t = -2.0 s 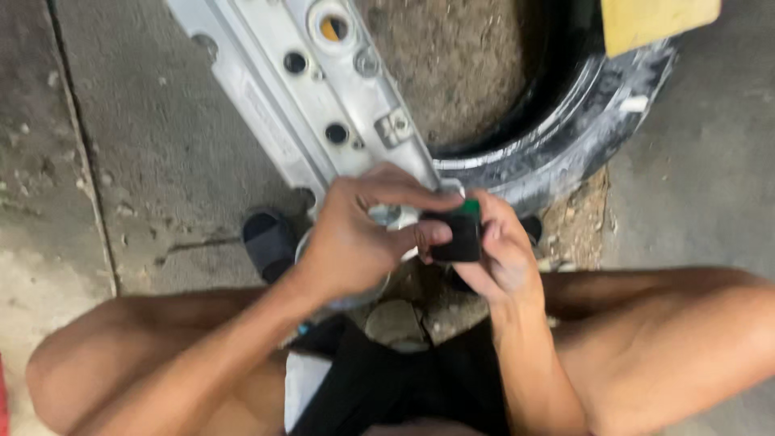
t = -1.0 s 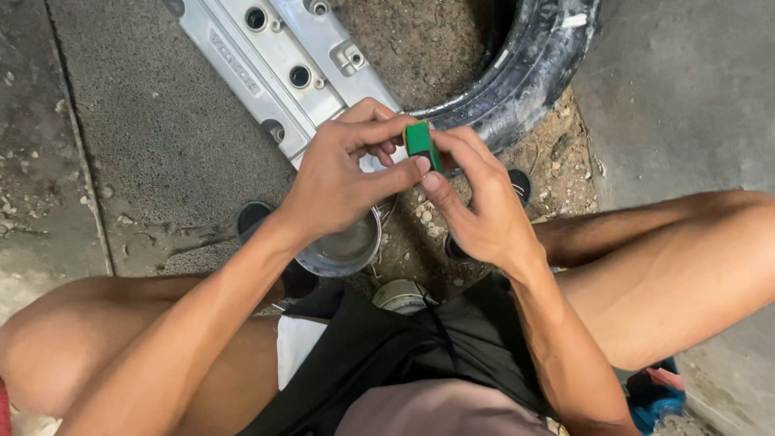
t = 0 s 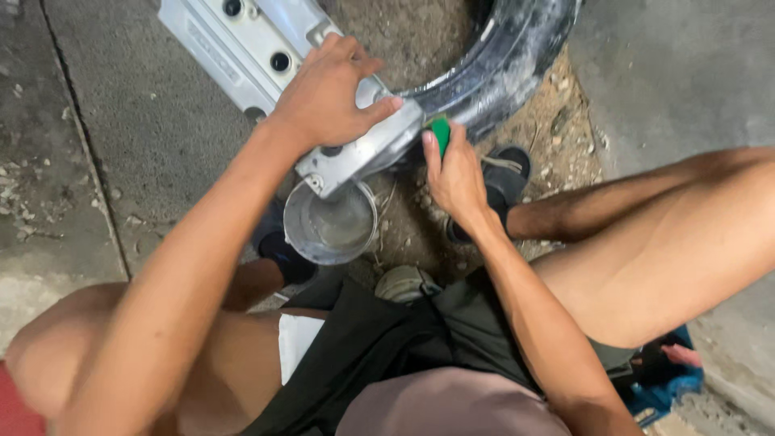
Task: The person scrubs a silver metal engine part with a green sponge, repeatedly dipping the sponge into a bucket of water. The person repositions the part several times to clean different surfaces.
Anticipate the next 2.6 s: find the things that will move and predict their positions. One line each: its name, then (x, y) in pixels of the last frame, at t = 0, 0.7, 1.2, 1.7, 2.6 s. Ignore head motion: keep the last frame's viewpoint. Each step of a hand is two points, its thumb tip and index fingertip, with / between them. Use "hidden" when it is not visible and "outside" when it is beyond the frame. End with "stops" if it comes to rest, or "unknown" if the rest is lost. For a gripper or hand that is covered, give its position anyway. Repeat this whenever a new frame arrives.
silver metal engine valve cover: (272, 58) (282, 84) stops
green sponge block with black sandpaper: (440, 134) (428, 145) (428, 144) (409, 161) (427, 145)
left hand: (396, 106)/(379, 66) (384, 87)/(387, 81) (380, 84)/(384, 80) (382, 78)/(384, 77) (384, 76)/(384, 78)
right hand: (424, 135)/(440, 123) (420, 145)/(439, 130) (417, 147)/(437, 132) (402, 160)/(428, 138) (406, 160)/(433, 140)

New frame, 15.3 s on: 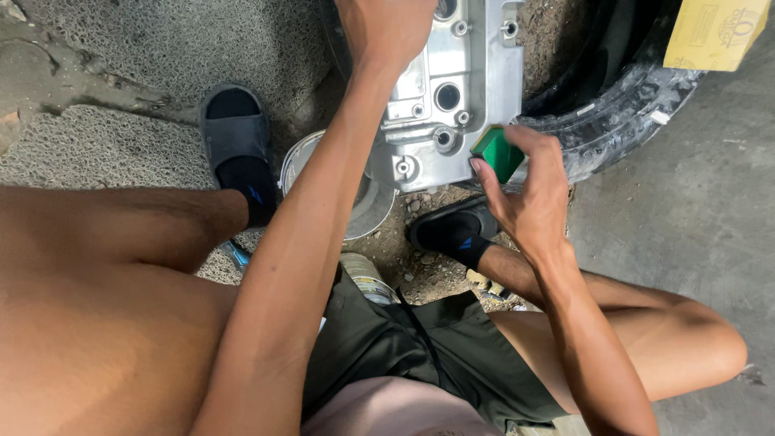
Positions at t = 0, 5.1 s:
green sponge block with black sandpaper: (498, 154) outside
right hand: (475, 163)/(506, 133) outside

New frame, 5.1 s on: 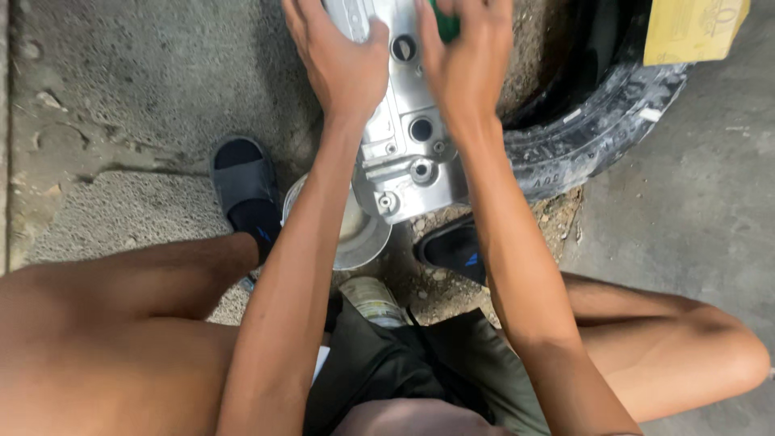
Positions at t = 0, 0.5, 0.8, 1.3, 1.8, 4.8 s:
silver metal engine valve cover: (400, 67) (402, 70) (400, 71) (398, 74) (398, 69) (396, 84)
green sponge block with black sandpaper: (446, 22) (456, 106) (451, 67) (470, 88) (496, 121) (507, 177)
right hand: (422, 19)/(446, 21) (436, 98)/(456, 96) (435, 64)/(451, 66) (453, 103)/(474, 88) (478, 118)/(495, 119) (496, 176)/(506, 181)

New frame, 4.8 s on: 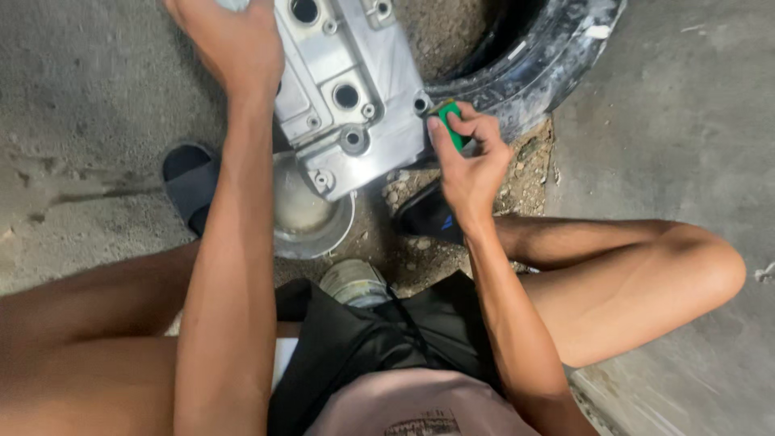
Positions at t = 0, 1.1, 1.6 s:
silver metal engine valve cover: (321, 48) (310, 55) (299, 35)
left hand: outside outside (234, 0)/outside
right hand: (440, 125)/(453, 129) (426, 120)/(433, 122) (489, 111)/(487, 113)

